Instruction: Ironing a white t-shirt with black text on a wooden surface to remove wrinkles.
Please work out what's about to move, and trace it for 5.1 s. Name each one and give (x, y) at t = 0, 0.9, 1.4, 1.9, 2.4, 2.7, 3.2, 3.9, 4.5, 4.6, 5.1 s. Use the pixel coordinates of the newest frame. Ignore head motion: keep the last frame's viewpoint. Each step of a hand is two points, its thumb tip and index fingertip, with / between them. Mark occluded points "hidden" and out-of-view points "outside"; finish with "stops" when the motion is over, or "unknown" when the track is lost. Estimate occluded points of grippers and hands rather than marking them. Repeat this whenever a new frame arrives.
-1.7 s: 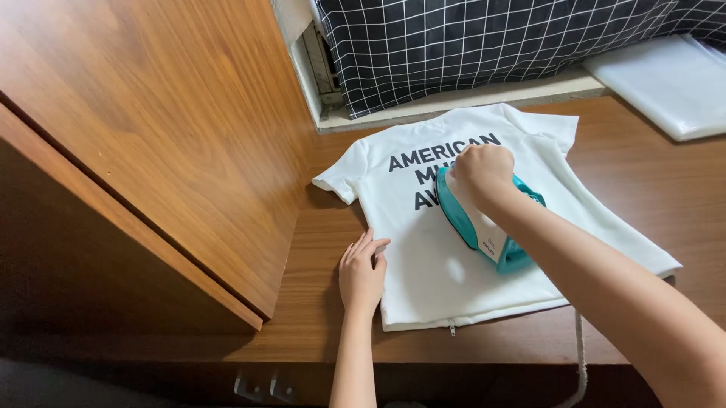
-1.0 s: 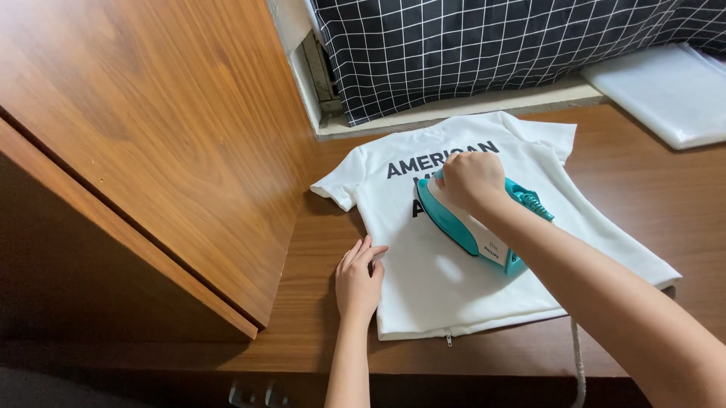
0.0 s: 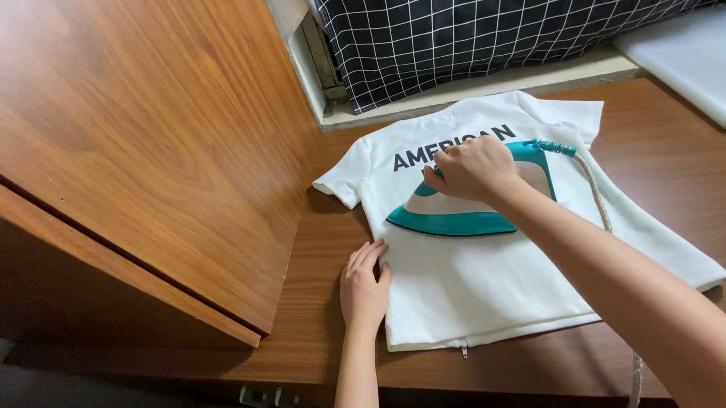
teal and white iron: (476, 195) (449, 183) (449, 179) (452, 177) (454, 182) (473, 217) (498, 232) (493, 221) (473, 251) (467, 270) (415, 228)
left hand: (385, 265)/(387, 248) (383, 266)/(383, 249) (383, 267)/(382, 249) (383, 267)/(382, 249) (383, 265)/(384, 250) (388, 284)/(382, 262) (390, 302)/(384, 274) (393, 307)/(384, 280) (379, 295)/(383, 279) (380, 299)/(383, 280) (379, 306)/(381, 283)
right hand: (430, 169)/(453, 169) (408, 153)/(427, 157) (406, 153)/(429, 158) (405, 149)/(430, 156) (410, 154)/(432, 159) (428, 173)/(455, 171) (473, 195)/(473, 162) (471, 173)/(478, 150) (449, 205)/(446, 172) (440, 227)/(434, 190) (388, 189)/(387, 167)

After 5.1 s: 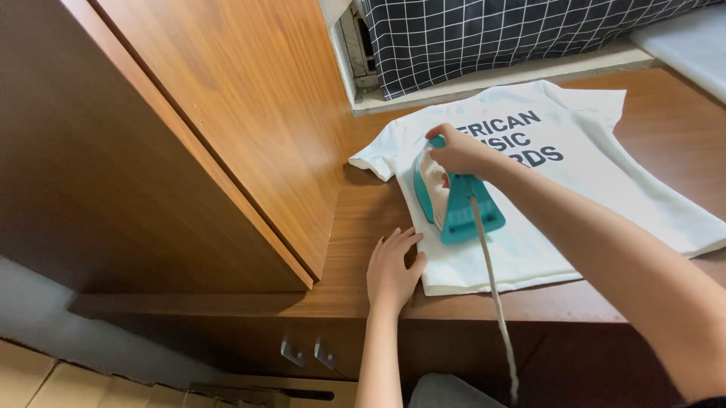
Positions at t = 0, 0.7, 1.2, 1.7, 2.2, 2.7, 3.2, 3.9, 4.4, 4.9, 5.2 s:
teal and white iron: (451, 190) (483, 240) (498, 187) (525, 185) (519, 184) (510, 179) (497, 175) (488, 173) (483, 171) (463, 151) (441, 141)
left hand: (422, 253)/(422, 236) (422, 251)/(421, 238) (438, 256)/(418, 233) (432, 260)/(416, 232) (437, 260)/(419, 238) (438, 259)/(420, 237) (437, 259)/(419, 238) (428, 241)/(407, 221) (421, 212)/(399, 201) (426, 206)/(397, 184) (425, 209)/(403, 189)
right hand: (429, 154)/(427, 137) (457, 208)/(438, 188) (478, 152)/(473, 133) (502, 146)/(506, 120) (497, 148)/(506, 135) (493, 143)/(500, 128) (486, 137)/(495, 125) (465, 140)/(472, 127) (457, 143)/(462, 130) (441, 120)/(452, 109) (421, 109)/(434, 101)

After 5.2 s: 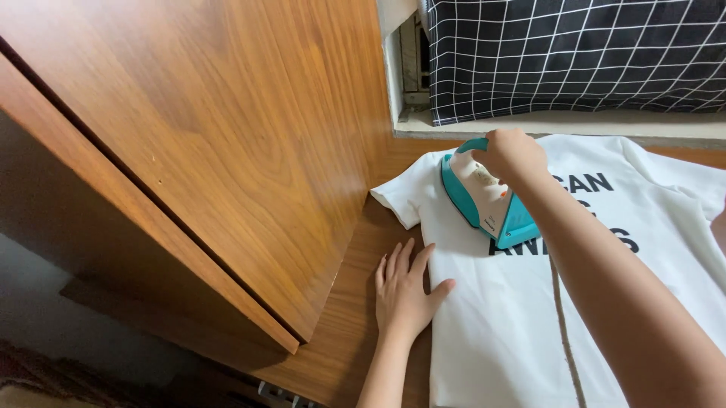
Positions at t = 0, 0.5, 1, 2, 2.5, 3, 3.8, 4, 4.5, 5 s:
teal and white iron: (490, 195) (513, 225) (547, 248) (526, 231) (568, 273) (488, 197) (563, 273) (545, 256) (481, 192) (538, 244)
left hand: (453, 282)/(431, 247) (448, 278)/(431, 251) (447, 283)/(432, 256) (440, 279)/(430, 255) stops
right hand: (473, 153)/(491, 145) (490, 184)/(503, 169) (529, 206)/(543, 188) (505, 192)/(517, 178) (547, 225)/(562, 206) (470, 154)/(486, 163) (543, 227)/(556, 209) (526, 212)/(540, 196) (469, 148)/(481, 160) (513, 199)/(535, 208)

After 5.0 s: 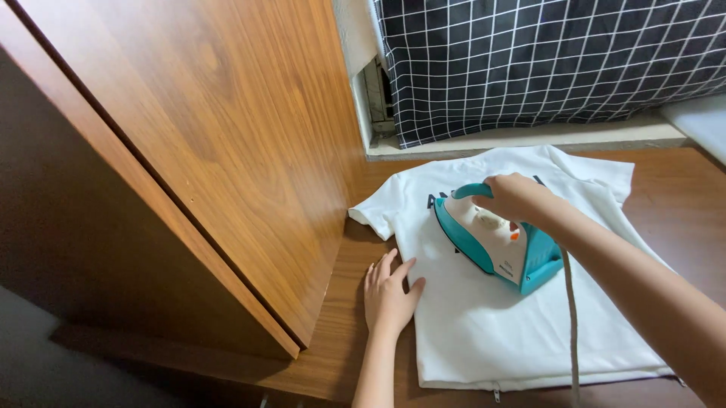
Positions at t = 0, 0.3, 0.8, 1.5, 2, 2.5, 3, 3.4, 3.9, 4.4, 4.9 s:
teal and white iron: (497, 236) (550, 290) (526, 255) (517, 185) (505, 252) (524, 275) (523, 195) (531, 209) (574, 312) (512, 253) (470, 216)
left hand: (422, 281)/(415, 260) (423, 284)/(409, 255) (432, 292)/(409, 258) (427, 294)/(416, 271) (431, 287)/(413, 267) (431, 312)/(413, 280) (428, 311)/(419, 287) (425, 308)/(419, 285) (428, 312)/(421, 289) stops
right hand: (472, 200)/(491, 206) (538, 261)/(511, 213) (516, 210)/(530, 188) (519, 141)/(536, 127) (494, 205)/(531, 183) (516, 230)/(544, 200) (523, 153)/(544, 135) (524, 164)/(537, 149) (562, 267)/(538, 241) (493, 222)/(490, 199) (452, 180)/(447, 165)

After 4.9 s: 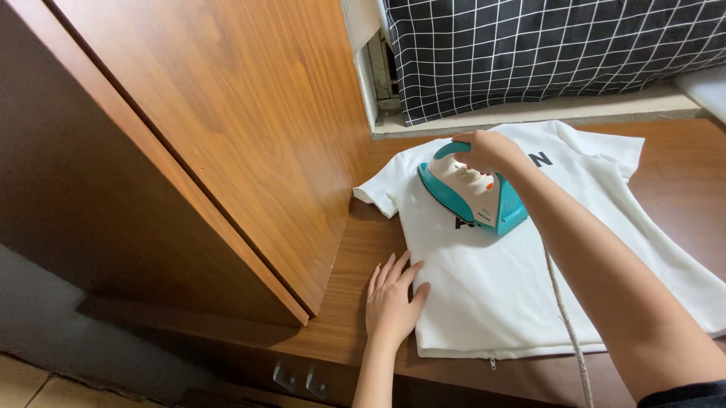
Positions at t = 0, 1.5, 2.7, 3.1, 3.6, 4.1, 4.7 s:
teal and white iron: (474, 190) outside (511, 219) (476, 192) (464, 180) (543, 258) (468, 188)
right hand: (456, 154)/(452, 140) outside (498, 181)/(500, 163) (469, 153)/(469, 142) (454, 139)/(454, 137) (526, 224)/(527, 196) (476, 149)/(474, 155)

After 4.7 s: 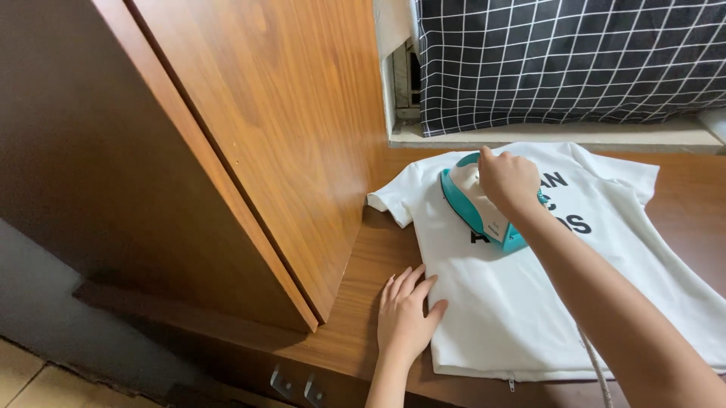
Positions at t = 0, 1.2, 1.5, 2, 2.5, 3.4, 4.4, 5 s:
teal and white iron: (485, 204) (504, 211) (541, 246) (516, 223) (490, 203) (503, 205) (488, 207) (575, 311)
left hand: (444, 303)/(436, 278) (432, 300)/(436, 280) (432, 302)/(439, 279) (444, 302)/(439, 280) (440, 302)/(435, 280) (440, 302)/(434, 280) (434, 295)/(423, 270) (434, 295)/(423, 266)
right hand: (496, 166)/(494, 172) (484, 167)/(489, 154) (522, 217)/(517, 186) (496, 189)/(497, 171) (470, 175)/(473, 154) (480, 171)/(501, 168) (462, 178)/(493, 174) (556, 266)/(575, 266)

